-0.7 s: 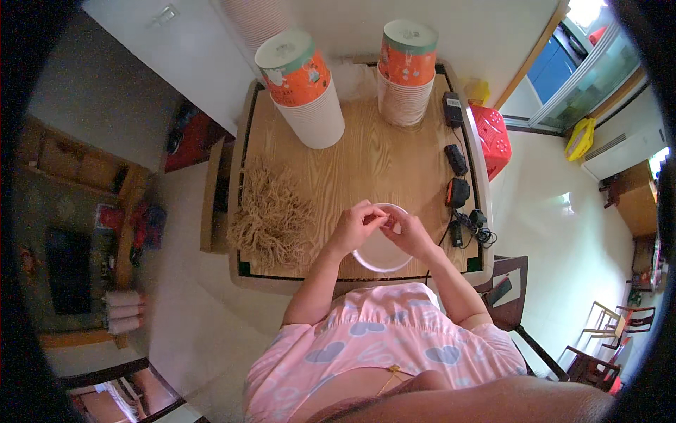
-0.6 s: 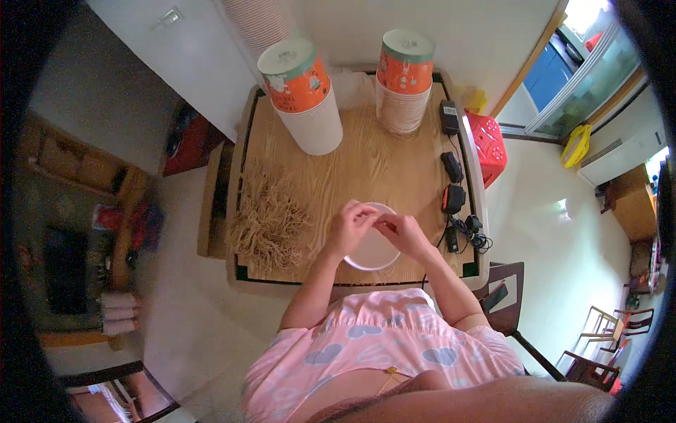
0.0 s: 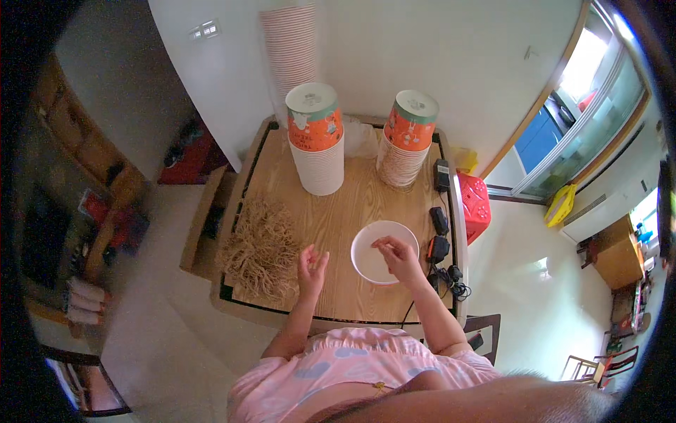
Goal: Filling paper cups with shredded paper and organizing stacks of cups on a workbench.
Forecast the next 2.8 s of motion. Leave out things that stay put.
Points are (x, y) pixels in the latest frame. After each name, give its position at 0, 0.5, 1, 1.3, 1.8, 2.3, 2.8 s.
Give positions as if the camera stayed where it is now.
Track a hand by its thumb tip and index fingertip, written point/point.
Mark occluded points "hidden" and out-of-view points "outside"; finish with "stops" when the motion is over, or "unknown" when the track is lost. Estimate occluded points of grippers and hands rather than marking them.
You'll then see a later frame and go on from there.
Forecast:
orange and green paper bucket with twine handle: (383, 252) (382, 261) (375, 265) (375, 256) (436, 96) (423, 95) (413, 105)
left hand: (325, 257)/(311, 248) (366, 276)/(363, 272) (347, 266)/(348, 255) (348, 254)/(348, 239) (347, 247)/(337, 235) (348, 252)/(339, 238) (347, 253)/(339, 239)
right hand: (381, 246)/(375, 250) (373, 260)/(367, 263) (404, 235)/(403, 234) (411, 231)/(408, 222) (476, 114)/(473, 95) (453, 103)/(450, 88) (440, 111)/(436, 95)

